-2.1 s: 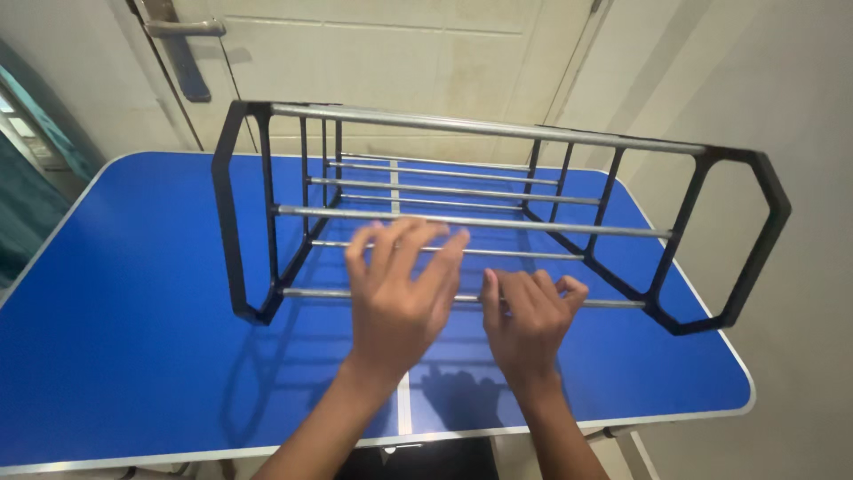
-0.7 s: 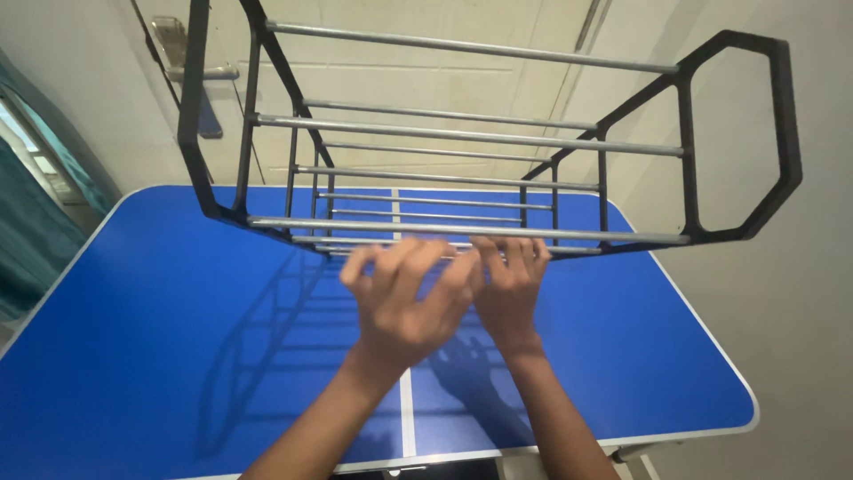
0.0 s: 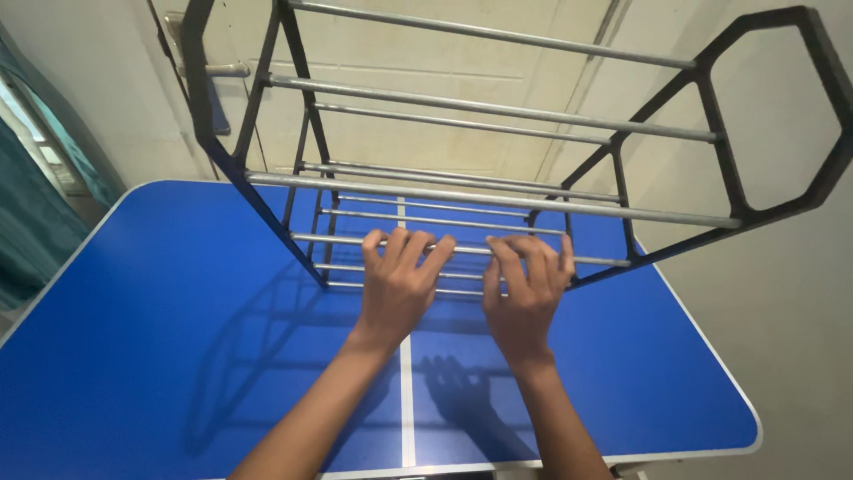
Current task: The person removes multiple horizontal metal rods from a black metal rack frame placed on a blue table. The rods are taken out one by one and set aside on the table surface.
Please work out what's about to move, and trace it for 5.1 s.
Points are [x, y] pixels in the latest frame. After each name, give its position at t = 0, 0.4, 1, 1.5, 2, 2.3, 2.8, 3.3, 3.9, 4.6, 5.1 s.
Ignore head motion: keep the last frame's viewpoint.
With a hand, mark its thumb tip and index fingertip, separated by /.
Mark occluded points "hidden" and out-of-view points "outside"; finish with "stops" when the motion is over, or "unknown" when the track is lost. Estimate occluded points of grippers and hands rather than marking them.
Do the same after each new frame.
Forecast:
black-framed rack with metal rods: [460, 180] [458, 173] [460, 159] [464, 161] [451, 164] [446, 169] [423, 189] [420, 212] [421, 229] [417, 235] [415, 235]
left hand: [436, 254]/[451, 241] [435, 256]/[454, 236] [448, 234]/[453, 217] [454, 228]/[455, 201] [422, 285]/[422, 269] [408, 292]/[419, 276] [407, 311]/[406, 297] [376, 354]/[370, 331] [380, 321]/[380, 304] [386, 308]/[384, 275] [387, 342]/[383, 304]
right hand: [496, 257]/[490, 242] [466, 280]/[478, 259] [449, 277]/[456, 267] [450, 279]/[459, 271] [446, 287]/[453, 281] [445, 289]/[452, 283] [440, 316]/[442, 285] [440, 357]/[436, 335] [414, 362]/[415, 354] [409, 370]/[416, 360] [409, 373]/[414, 364]

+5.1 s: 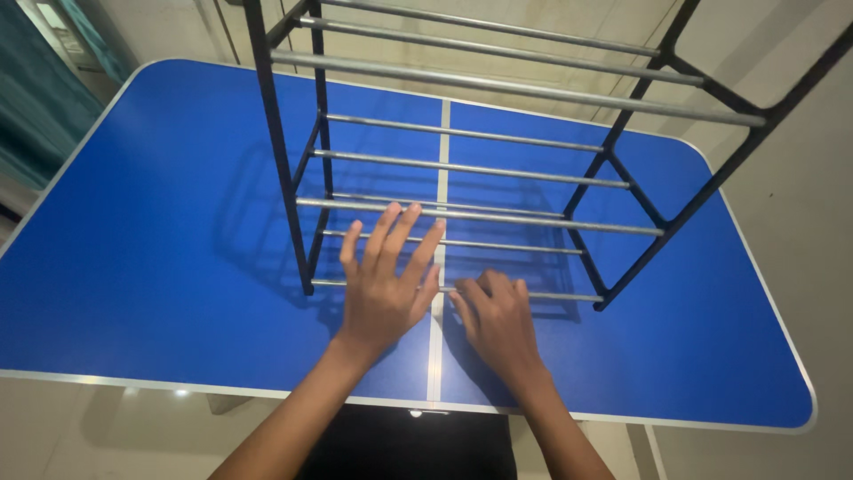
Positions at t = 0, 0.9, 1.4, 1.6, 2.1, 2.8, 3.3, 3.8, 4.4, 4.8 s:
black-framed rack with metal rods: [480, 147] [470, 147] [476, 140] [481, 139] [481, 131] [484, 124] [482, 128] [474, 137] [473, 148] [475, 149]
left hand: [437, 265]/[439, 225] [429, 280]/[414, 272] [423, 266]/[411, 232] [423, 267]/[409, 242] [432, 261]/[416, 239] [441, 248]/[425, 250] [476, 278]/[425, 260] [411, 278]/[425, 264] [407, 286]/[413, 290] [406, 295]/[410, 300]
right hand: [452, 297]/[459, 289] [449, 307]/[455, 298] [454, 307]/[458, 294] [458, 301]/[462, 288] [467, 272]/[475, 240] [485, 260]/[481, 243] [480, 261]/[482, 243] [513, 283]/[482, 256] [506, 286]/[483, 273] [507, 287]/[488, 278]

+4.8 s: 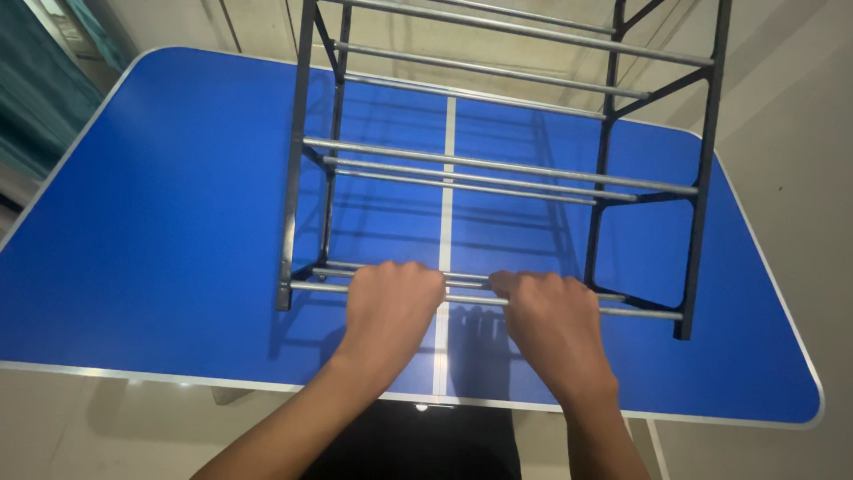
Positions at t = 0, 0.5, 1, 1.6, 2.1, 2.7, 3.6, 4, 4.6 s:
black-framed rack with metal rods: [486, 147] [488, 154] [487, 155] [484, 160] [481, 172] [484, 174] [479, 195] [462, 189] [452, 187]
silver metal rod: [482, 300] [482, 300] [482, 300] [482, 300] [482, 300] [482, 300] [482, 300] [413, 321] [385, 316]
left hand: [412, 297]/[416, 303] [414, 298]/[418, 301] [422, 288]/[424, 292] [460, 252]/[431, 284] [459, 250]/[436, 279] [472, 284]/[467, 265] [306, 295]/[306, 257] [321, 302]/[313, 269] [326, 307]/[307, 275]
right hand: [517, 291]/[497, 281] [514, 291]/[503, 263] [525, 282]/[509, 260] [528, 269]/[514, 248] [531, 268]/[519, 248] [541, 264]/[529, 247] [413, 305]/[416, 279] [347, 300]/[344, 275] [338, 305]/[334, 289]

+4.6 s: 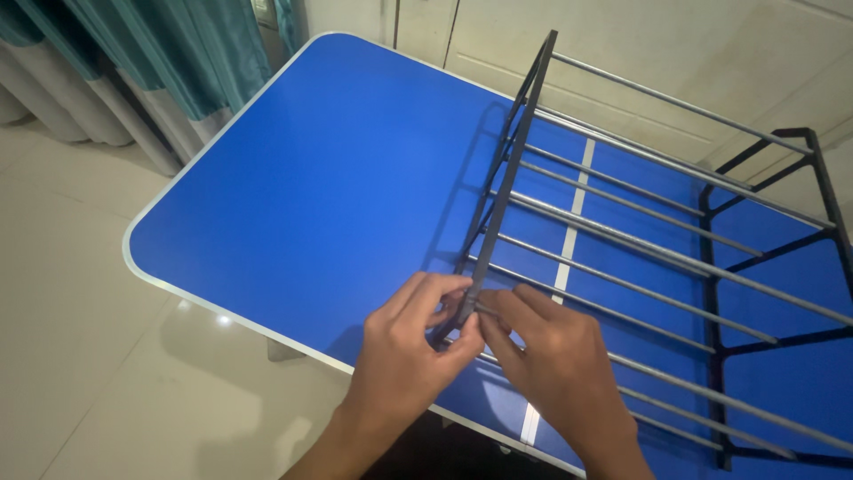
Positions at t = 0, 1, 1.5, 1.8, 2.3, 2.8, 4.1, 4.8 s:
black-framed rack with metal rods: [645, 240] [645, 237] [645, 240] [643, 240] [641, 241] [639, 237] [585, 214] [587, 206]
silver metal rod: [660, 375] [663, 381] [668, 384] [670, 387] [675, 387] [700, 390] [795, 388] [763, 370]
left hand: [475, 316]/[466, 281] [468, 313]/[459, 283] [465, 309]/[455, 279] [463, 309]/[456, 280] [464, 312]/[455, 288] [475, 324]/[465, 280] outside outside
right hand: [482, 317]/[484, 301] [474, 315]/[475, 291] [470, 313]/[477, 299] [467, 315]/[479, 303] [475, 315]/[488, 303] [502, 322]/[509, 301] outside outside

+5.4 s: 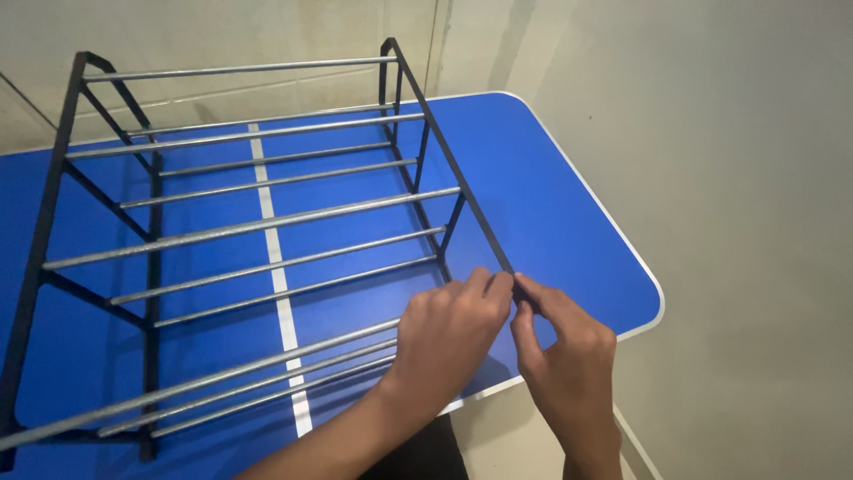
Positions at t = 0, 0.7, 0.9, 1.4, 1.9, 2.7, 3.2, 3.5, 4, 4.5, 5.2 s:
black-framed rack with metal rods: [269, 224] [273, 225] [293, 226] stops
silver metal rod: [280, 357] [214, 397] [133, 426] outside outside outside outside outside outside outside outside
left hand: [491, 300]/[489, 294] [447, 337]/[457, 310] [410, 348]/[411, 338] [281, 415]/[279, 405] outside outside outside outside outside outside outside
right hand: [524, 303]/[521, 275] [480, 323]/[474, 296] [453, 339]/[445, 317] [333, 393]/[321, 372] [218, 471]/[204, 447] outside outside outside outside outside outside

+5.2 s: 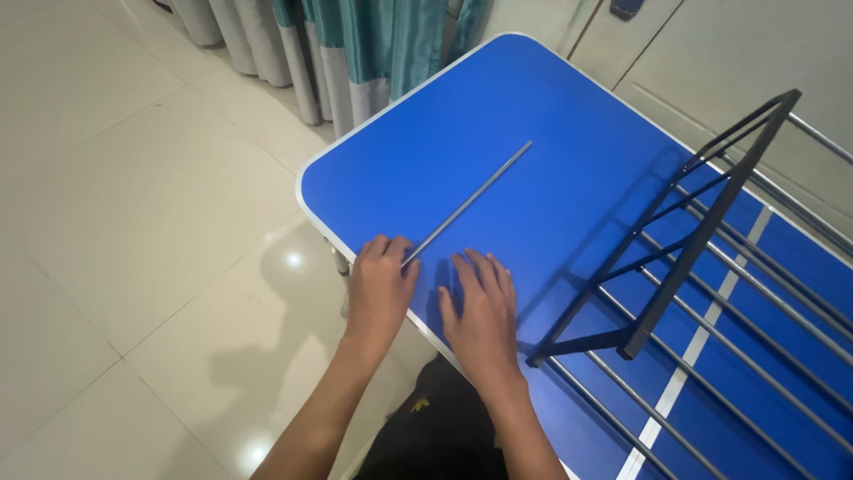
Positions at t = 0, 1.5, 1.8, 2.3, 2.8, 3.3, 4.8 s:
black-framed rack with metal rods: [730, 307] [785, 345] [778, 344] [783, 349] [793, 354] [800, 354] [849, 353]
silver metal rod: [424, 244] [464, 222] stops
silver metal rod: [656, 417] outside [693, 473] [688, 472] [691, 471] [690, 469] [657, 439]
left hand: [415, 263]/[409, 245] [569, 340]/[586, 312] [579, 347]/[590, 318] [579, 349]/[577, 315] [579, 342]/[576, 321] [579, 338]/[574, 320] [654, 420]/[676, 392]
right hand: [443, 290]/[456, 255] [583, 362]/[596, 336] [573, 352]/[579, 340] [570, 354]/[577, 344] [567, 346]/[580, 342] [564, 350]/[580, 346] [666, 430]/[709, 407]

